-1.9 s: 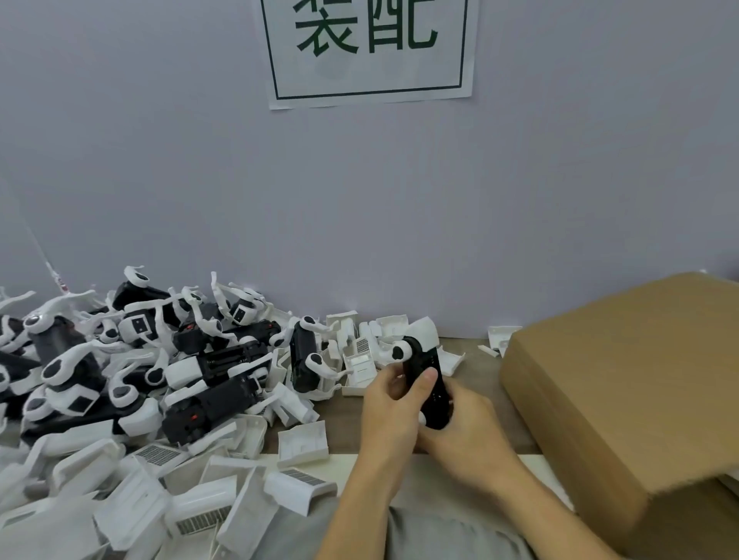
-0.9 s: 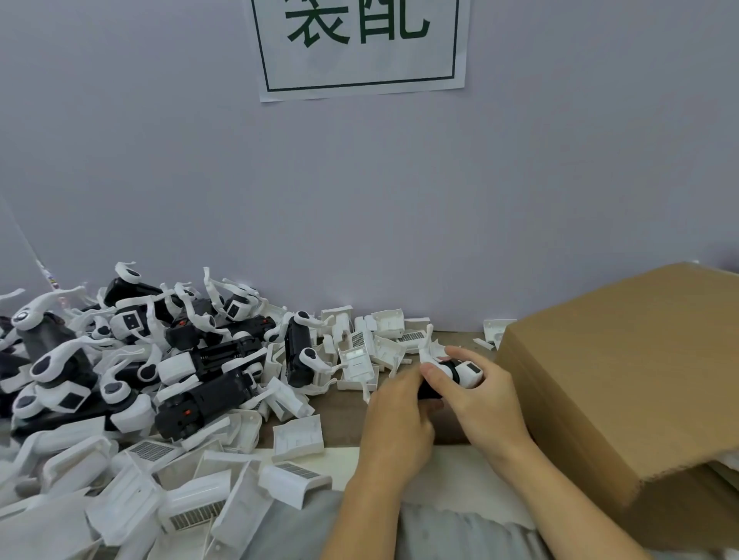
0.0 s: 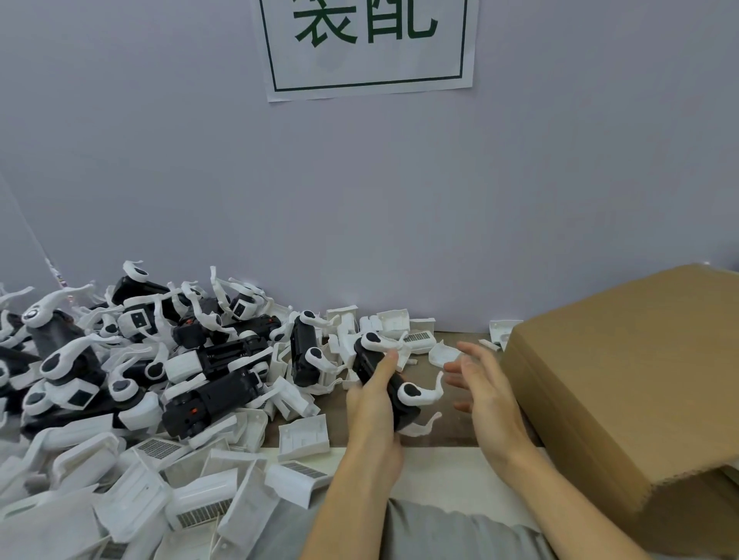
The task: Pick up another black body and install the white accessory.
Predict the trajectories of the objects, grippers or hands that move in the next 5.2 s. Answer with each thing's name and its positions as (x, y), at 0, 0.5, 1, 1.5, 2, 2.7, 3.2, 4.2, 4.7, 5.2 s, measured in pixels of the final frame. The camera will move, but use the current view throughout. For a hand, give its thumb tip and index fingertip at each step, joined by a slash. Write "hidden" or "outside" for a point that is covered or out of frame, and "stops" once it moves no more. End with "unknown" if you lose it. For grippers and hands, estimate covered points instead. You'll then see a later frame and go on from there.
black robot dog body with white legs: (387, 381) (388, 376) (399, 371) (395, 373) (397, 371) (396, 375) (398, 376) (384, 383) (402, 368) (400, 379)
left hand: (402, 353)/(401, 366) (363, 354)/(400, 354) (403, 358)/(405, 356) (398, 356)/(406, 359) (401, 356)/(403, 351) (399, 358)/(402, 354) (401, 362)/(405, 360) (381, 365)/(388, 364) (384, 356)/(391, 363) (387, 358)/(405, 362)
right hand: (462, 354)/(450, 342) (425, 400)/(407, 388) (404, 397)/(394, 403) (410, 411)/(389, 395) (408, 404)/(387, 392) (410, 411)/(389, 396) (407, 407)/(385, 393) (422, 383)/(419, 363) (406, 381)/(408, 365) (439, 373)/(410, 375)

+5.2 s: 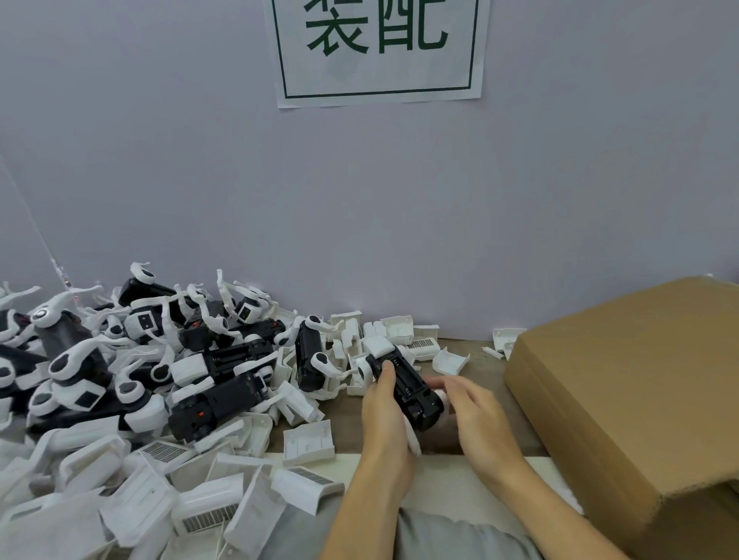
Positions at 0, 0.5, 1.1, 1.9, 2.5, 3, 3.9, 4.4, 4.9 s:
black robot dog body with white legs: (405, 386) (417, 389) (419, 390) (423, 392) (424, 393) (423, 390) (415, 387) stops
white cover with grille: (450, 363) (445, 361) (462, 340) (441, 389) (430, 374) (435, 369) (423, 370) (416, 373) (410, 371)
left hand: (393, 364)/(410, 369) (400, 364)/(415, 367) (405, 363)/(417, 365) (407, 356)/(443, 369) (410, 362)/(451, 365) (401, 358)/(437, 358) (387, 360)/(428, 360) (389, 353)/(437, 361) (417, 363)/(422, 352)
right hand: (445, 381)/(417, 382) (452, 364)/(461, 361) (480, 362)/(464, 357) (443, 366)/(429, 369) (408, 381)/(422, 366) (425, 378)/(431, 337) (419, 381)/(423, 336) (398, 381)/(405, 362) (416, 378)/(415, 356)

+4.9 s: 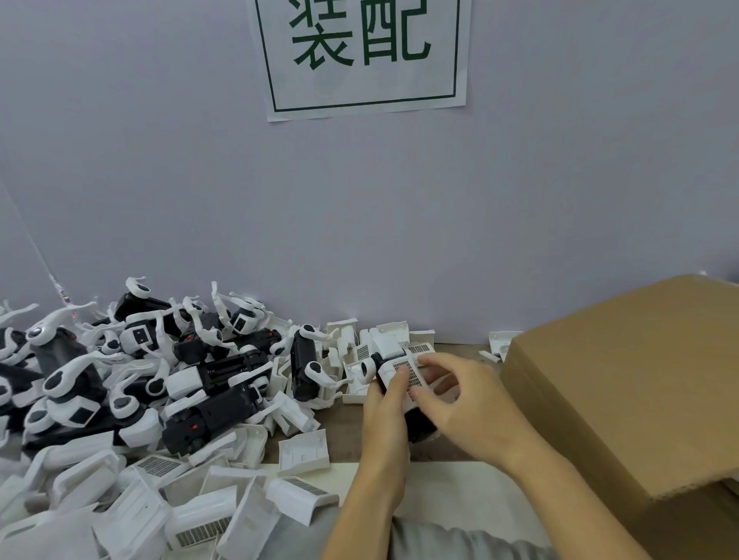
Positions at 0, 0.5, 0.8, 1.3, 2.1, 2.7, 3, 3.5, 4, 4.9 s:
black robot dog body with white legs: (405, 394) (428, 400) (427, 398) (421, 394) (420, 390) (428, 392) (425, 391) (419, 383) (423, 369) (438, 384)
white cover with grille: (402, 378) (431, 395) (428, 392) (420, 387) (421, 387) (429, 389) (426, 389) (418, 377) (420, 361) (443, 365)
left hand: (409, 369)/(415, 358) (438, 380)/(441, 361) (431, 377)/(434, 363) (417, 373)/(428, 370) (414, 359)/(419, 360) (414, 359)/(439, 383) (411, 361)/(438, 380) (416, 382)/(426, 368) (394, 360)/(418, 363) (398, 349)/(400, 356)
right hand: (407, 385)/(406, 363) (427, 365)/(426, 371) (459, 344)/(452, 357) (475, 359)/(454, 339) (422, 362)/(399, 385) (433, 355)/(413, 381) (430, 355)/(412, 381) (425, 375)/(410, 369) (412, 382)/(429, 347) (457, 368)/(433, 385)

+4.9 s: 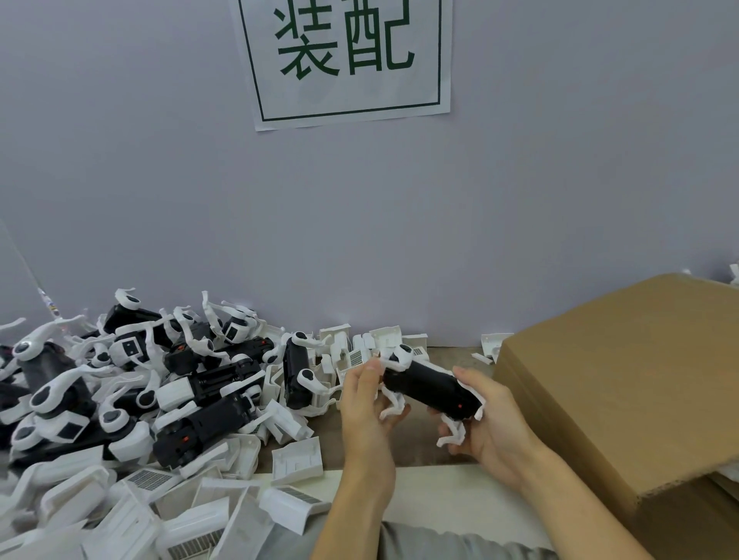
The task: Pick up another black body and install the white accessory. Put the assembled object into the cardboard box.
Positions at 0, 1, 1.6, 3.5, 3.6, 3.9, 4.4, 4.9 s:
black robot dog body with white legs: (430, 388) (429, 393) (444, 374) hidden hidden hidden hidden hidden
white cover with grille: (434, 369) (433, 391) (445, 368) hidden hidden hidden hidden hidden
black robot dog body with white legs: (297, 374) (297, 374) (297, 374) hidden hidden hidden (395, 388) (401, 384)
left hand: (388, 355)/(391, 361) (389, 391)/(390, 374) (361, 391)/(373, 372) unknown
right hand: (448, 372)/(425, 389) (451, 408)/(431, 375) (438, 389)/(443, 387) unknown

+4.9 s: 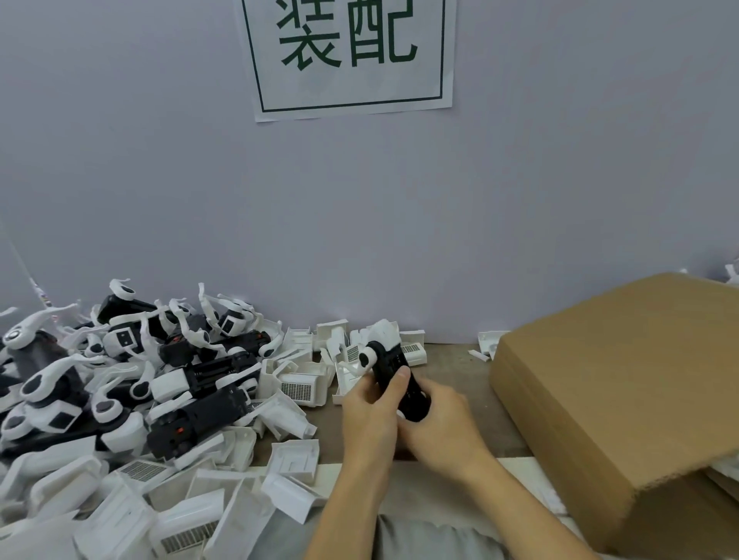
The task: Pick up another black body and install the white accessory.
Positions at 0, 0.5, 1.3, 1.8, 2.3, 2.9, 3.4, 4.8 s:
black robot dog body with white legs: (398, 379) (391, 373) (431, 380) (367, 384) (372, 373) (382, 382) stops
left hand: (404, 372)/(408, 368) (396, 379)/(397, 365) (424, 404)/(425, 381) (359, 361)/(376, 364) (357, 361)/(379, 366) (362, 373)/(382, 370) stops
right hand: (384, 410)/(386, 402) (386, 415)/(378, 380) (413, 361)/(426, 358) (435, 367)/(415, 361) (401, 365)/(382, 387) (388, 411)/(377, 402) (396, 416)/(380, 399) (387, 408)/(379, 400)

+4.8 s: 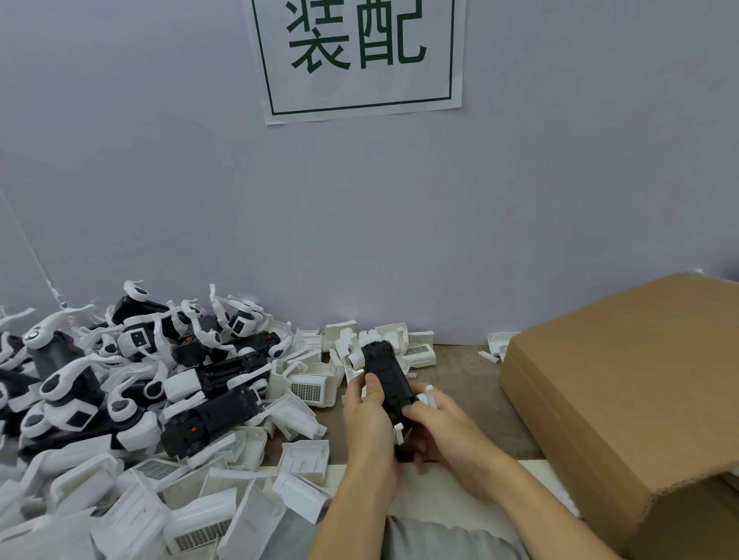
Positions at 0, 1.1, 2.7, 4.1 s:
white cover with grille: (501, 344) (501, 344) (496, 341) (441, 356)
left hand: (370, 375)/(387, 369) (369, 373)/(375, 374) (386, 368)/(403, 372) (387, 367)/(407, 375)
right hand: (397, 409)/(388, 401) (399, 407)/(390, 380) (492, 340)/(522, 330) (505, 350)/(529, 348)

